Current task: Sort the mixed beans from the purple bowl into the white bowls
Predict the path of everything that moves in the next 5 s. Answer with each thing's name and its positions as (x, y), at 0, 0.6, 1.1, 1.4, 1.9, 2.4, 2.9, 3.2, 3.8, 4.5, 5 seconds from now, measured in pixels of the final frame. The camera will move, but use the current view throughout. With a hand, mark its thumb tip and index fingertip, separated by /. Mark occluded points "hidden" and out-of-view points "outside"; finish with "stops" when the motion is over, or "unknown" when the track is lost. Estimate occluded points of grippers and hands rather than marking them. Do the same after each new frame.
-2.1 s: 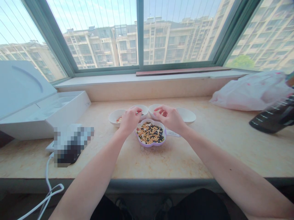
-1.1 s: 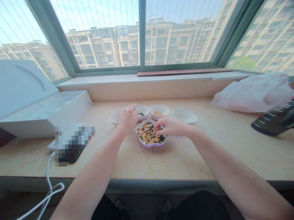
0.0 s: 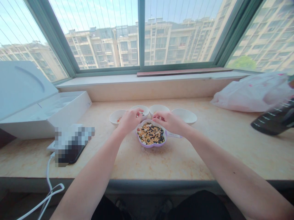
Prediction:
black bean: (153, 119) (165, 105) (161, 108) (158, 110) (155, 114) (153, 117) (146, 109) (143, 110) hidden hidden hidden
left hand: (141, 115)/(144, 114) (148, 123)/(151, 125) (148, 122)/(151, 123) (149, 119)/(152, 115) (154, 119)/(156, 114) (153, 118)/(155, 118) (147, 111)/(147, 110) (143, 111)/(144, 110) (138, 113)/(139, 110) (146, 123)/(147, 125) (145, 123)/(147, 125)
right hand: (153, 120)/(153, 123) (163, 101)/(162, 111) (160, 105)/(159, 111) (157, 110)/(155, 114) (152, 117)/(152, 118) (151, 118)/(152, 121) (157, 107)/(157, 114) (155, 111)/(157, 117) (155, 125)/(150, 127) (154, 128)/(153, 131) (157, 128)/(157, 133)

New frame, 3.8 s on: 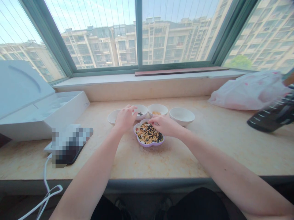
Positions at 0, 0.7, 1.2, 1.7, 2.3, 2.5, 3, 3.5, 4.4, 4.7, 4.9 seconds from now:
pale peanut kernel: hidden hidden hidden hidden hidden hidden (152, 111) (153, 108) (147, 113) (126, 109) hidden
left hand: (136, 113)/(137, 110) (144, 122)/(145, 124) (144, 123)/(146, 124) (145, 122)/(146, 124) (146, 123)/(146, 125) (145, 123)/(146, 124) (146, 123)/(146, 124) (148, 117)/(149, 118) (146, 113)/(146, 116) (126, 108)/(126, 110) (121, 113)/(121, 114)
right hand: (154, 125)/(149, 127) (152, 127)/(152, 130) (156, 127)/(155, 132) (151, 126)/(152, 129) (152, 127)/(154, 131) (154, 127)/(153, 131) (152, 113)/(150, 112) (153, 109)/(151, 109) (151, 113)/(150, 115) stops

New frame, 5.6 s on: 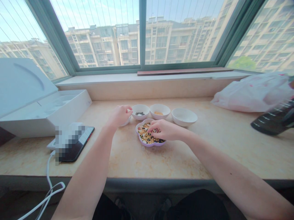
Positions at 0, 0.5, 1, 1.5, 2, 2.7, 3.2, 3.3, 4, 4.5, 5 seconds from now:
yellow soybean: hidden hidden hidden hidden hidden hidden hidden (144, 128) (164, 106) (160, 108) (154, 117)
left hand: (131, 112)/(132, 112) (142, 117)/(143, 116) (144, 117)/(144, 118) stops
right hand: (152, 135)/(147, 137) (150, 136)/(147, 134) (151, 133)/(152, 137) (150, 134)/(151, 136) (149, 131)/(151, 135) (144, 134)/(143, 136) (147, 131)/(145, 135) (147, 130)/(145, 134) (162, 104)/(166, 113) (160, 107)/(161, 117) (154, 117)/(155, 118)

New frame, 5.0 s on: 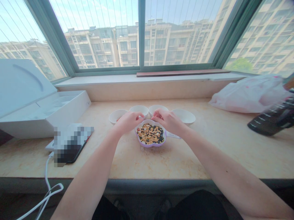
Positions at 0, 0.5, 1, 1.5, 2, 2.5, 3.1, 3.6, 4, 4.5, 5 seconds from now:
yellow soybean: (153, 117) (158, 111) (161, 110) hidden hidden hidden hidden hidden hidden hidden hidden
yellow soybean: hidden hidden hidden hidden hidden (147, 128) (161, 107) (160, 107) (157, 111) (149, 122) (160, 110)
left hand: (143, 120)/(144, 119) (142, 120)/(144, 120) (142, 121)/(144, 121) (142, 122)/(143, 124) stops
right hand: (153, 118)/(154, 119) (157, 113)/(157, 114) (163, 112)/(159, 111) (149, 132)/(146, 133) (149, 133)/(146, 135) (148, 129)/(149, 132) (160, 104)/(164, 115) (160, 105)/(161, 115) (154, 116)/(158, 119) (150, 124)/(151, 125) (162, 111)/(159, 112)

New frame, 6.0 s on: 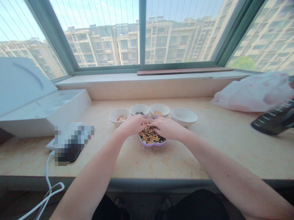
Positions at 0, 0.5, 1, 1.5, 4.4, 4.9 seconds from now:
left hand: (145, 125)/(147, 128) (147, 128)/(145, 134) (146, 127)/(145, 132) (146, 126)/(148, 129) (144, 122)/(148, 122) (143, 123)/(147, 123)
right hand: (154, 129)/(152, 133) (158, 128)/(153, 132) (154, 126)/(153, 128) (155, 126)/(156, 128) unknown

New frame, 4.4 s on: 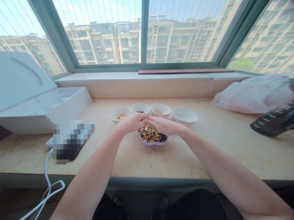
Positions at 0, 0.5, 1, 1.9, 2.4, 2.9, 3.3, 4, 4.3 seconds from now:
small green mung bean: hidden (155, 114) (154, 114) (165, 106) (181, 111) (176, 105) hidden hidden hidden
left hand: (145, 121)/(149, 122) (144, 122)/(147, 122) (145, 122)/(147, 123) (144, 122)/(147, 124) (144, 122)/(147, 123) (143, 121)/(145, 122) (144, 122)/(144, 125) (141, 130)/(141, 134) (142, 130)/(142, 135)

